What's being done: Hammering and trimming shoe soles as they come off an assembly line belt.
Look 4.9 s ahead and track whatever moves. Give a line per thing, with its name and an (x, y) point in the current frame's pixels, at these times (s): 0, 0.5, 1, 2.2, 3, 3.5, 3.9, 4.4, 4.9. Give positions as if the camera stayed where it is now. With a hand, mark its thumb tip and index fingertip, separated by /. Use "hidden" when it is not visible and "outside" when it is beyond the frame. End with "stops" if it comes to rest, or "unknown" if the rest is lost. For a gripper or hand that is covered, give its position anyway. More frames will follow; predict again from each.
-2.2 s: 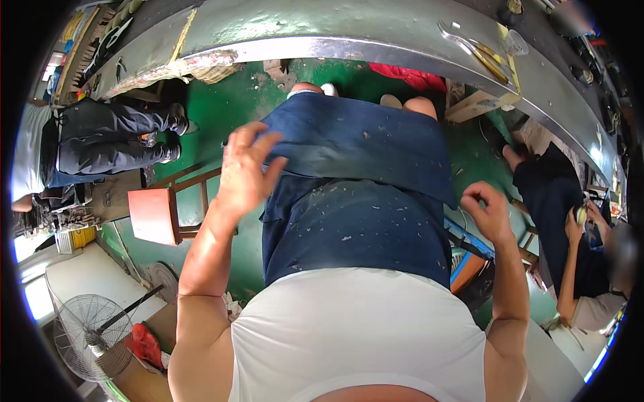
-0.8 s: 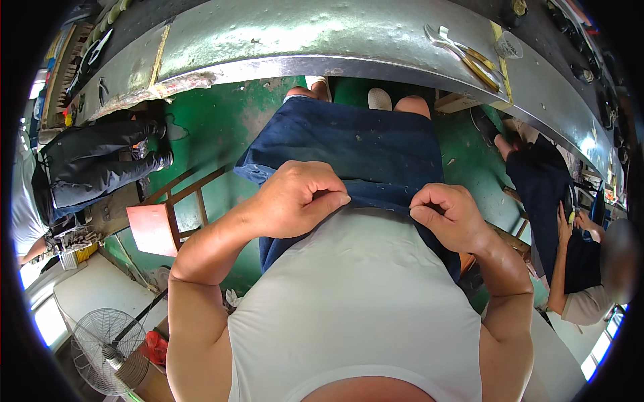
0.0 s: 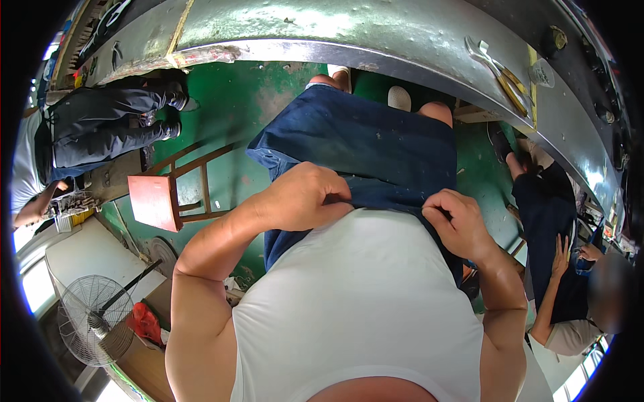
left hand: (343, 208)/(344, 200) (298, 232)/(295, 220) (279, 249)/(279, 235) (363, 217)/(366, 213) (322, 239)/(322, 233) (308, 125)/(308, 126) outside outside outside
right hand: (427, 210)/(431, 209) (441, 241)/(444, 232) (447, 263)/(453, 257) (426, 232)/(430, 226) (431, 257)/(434, 252) (480, 145)/(485, 130) (497, 102)/(508, 79) (490, 106)/(499, 86) (489, 102)/(498, 83)

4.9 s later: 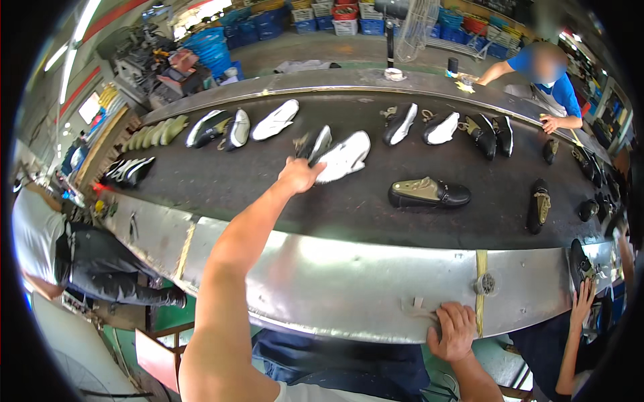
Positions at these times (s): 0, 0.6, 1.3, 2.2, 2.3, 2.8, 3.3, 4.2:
yellow-handled lasting pliers: (428, 314) (430, 315) (353, 381) (322, 355) (322, 352) (324, 356) (328, 376) (311, 367)
black loafer with white underside: (342, 158) (297, 257) (306, 371) (307, 363) (307, 362) (308, 361) (297, 367) (302, 386)
black loafer with white underside: (315, 147) (243, 237) (241, 257) stops
left hand: (324, 165)/(305, 167) (291, 274)/(273, 235) (308, 360)/(301, 331) (298, 339)/(300, 323) (298, 339)/(301, 324) (299, 340)/(301, 323) (292, 357)/(284, 332) outside/(291, 370)
right hand: (433, 329)/(441, 311) (440, 329)/(441, 308) (363, 397)/(360, 389) (337, 371)/(338, 361) (337, 364)/(337, 353) (342, 364)/(340, 352) (352, 386)/(346, 373) (311, 382)/(310, 365)

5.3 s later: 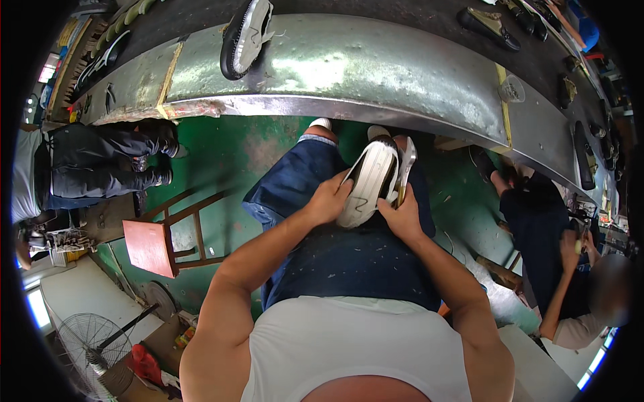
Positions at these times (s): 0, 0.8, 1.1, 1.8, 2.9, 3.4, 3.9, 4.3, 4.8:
yellow-handled lasting pliers: (404, 173) (393, 203) (388, 205) (391, 186) (391, 190) (425, 207) (399, 208) (399, 193) (391, 190)
black loafer with white underside: (368, 183) (372, 188) (379, 190) (377, 184) (374, 191) (364, 161) (372, 185) (378, 188) (373, 185)
left hand: (348, 180)/(351, 170) (365, 213)/(349, 177) (362, 205)/(350, 181) (360, 184)/(356, 172) (362, 209)/(350, 179) (361, 177)/(365, 136) (355, 182)/(353, 181) (361, 180)/(363, 175) (372, 174)/(364, 159)
right hand: (379, 200)/(392, 183) (409, 220)/(406, 200) (407, 223)/(412, 215) (408, 207)/(410, 190) (396, 204)/(400, 213) (419, 221)/(415, 215) (406, 232)/(405, 226) (406, 215)/(414, 216) (392, 210)/(397, 214)

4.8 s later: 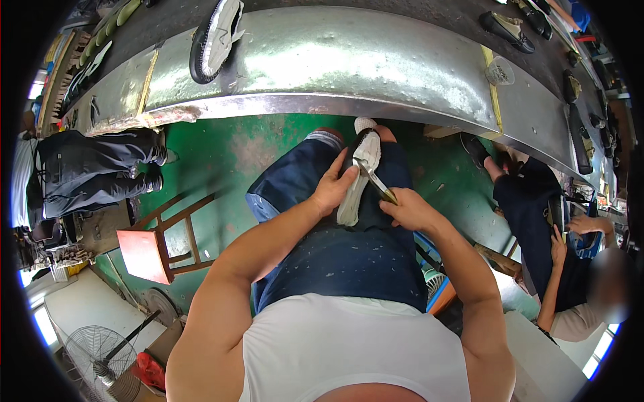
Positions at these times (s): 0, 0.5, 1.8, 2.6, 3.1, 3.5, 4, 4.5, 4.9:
yellow-handled lasting pliers: (377, 183) (385, 186) (380, 207) (361, 209) (372, 221) (375, 198) (406, 193) (404, 178) (379, 178)
left hand: (356, 167)/(349, 151) (357, 172)/(363, 149) (361, 170)/(359, 158) (359, 174)/(353, 161) (353, 196)/(344, 167) (357, 209)/(344, 165) (362, 147)/(359, 156) (362, 182)/(361, 159) (362, 177)/(360, 153)
right hand: (379, 204)/(385, 208) (387, 199)/(380, 205) (392, 222)/(395, 219) (379, 222)/(381, 213) (397, 229)/(396, 224) (380, 208)/(386, 206) (406, 203)/(400, 213) (405, 197)/(398, 193) (385, 193)/(384, 192)

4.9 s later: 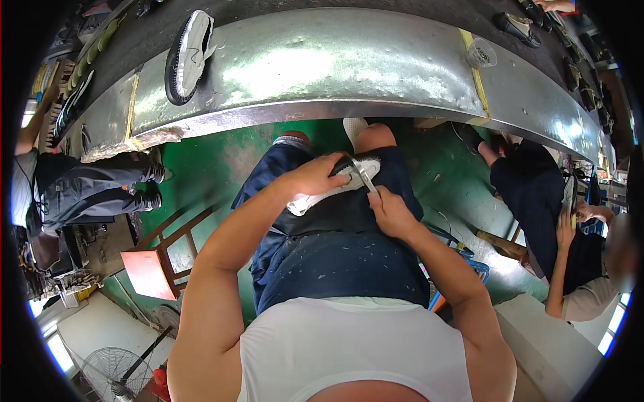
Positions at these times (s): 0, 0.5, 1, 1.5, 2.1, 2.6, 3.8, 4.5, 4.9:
yellow-handled lasting pliers: (365, 179) (403, 182) (394, 177) (395, 177) (382, 159) (397, 154) (332, 177) (329, 179) (312, 157)
black loafer with white underside: (335, 184) (323, 148) outside outside stops
black loafer with white underside: (189, 57) (189, 57) (189, 57) (185, 68) (332, 207) (337, 207) (303, 193) stops
left hand: (347, 180)/(344, 156) (354, 142)/(352, 119) (308, 3)/outside (194, 31)/(184, 33) (367, 180)/(371, 166) (376, 183)/(371, 165) (296, 163)/(293, 140) (295, 162)/(294, 144) (293, 174)/(291, 143)
right hand: (372, 193)/(372, 192) (411, 185)/(392, 192) (404, 178)/(386, 189) (403, 178)/(386, 186) (374, 185)/(386, 169) (385, 177)/(390, 173) (332, 195)/(336, 188) (337, 200)/(346, 195) (320, 176)/(334, 174)

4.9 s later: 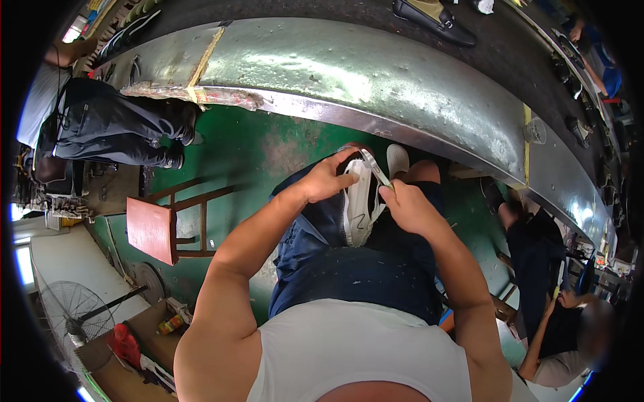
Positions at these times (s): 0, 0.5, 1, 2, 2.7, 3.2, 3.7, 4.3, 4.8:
yellow-handled lasting pliers: (378, 173) (380, 167) (397, 181) (396, 223) (427, 204) (408, 203) (440, 228) (418, 225) (415, 216)
black loafer with white underside: (358, 201) (356, 198) (362, 202) (391, 206) (394, 206) (394, 206) (404, 189) (394, 206) (396, 207)
left hand: (356, 183)/(360, 153) (343, 203)/(343, 172) (347, 210)/(354, 181) (377, 192)/(384, 192) (392, 208)/(400, 184) (381, 215)/(374, 191) (391, 201)/(404, 166) (383, 196)/(383, 195) (392, 193)/(388, 191)
right hand: (382, 193)/(392, 195) (374, 184)/(381, 167) (383, 215)/(387, 201) (403, 242)/(409, 233) (426, 224)/(430, 224) (412, 221)/(414, 222) (426, 245)/(424, 240) (421, 247)/(418, 241) (418, 234)/(421, 231)

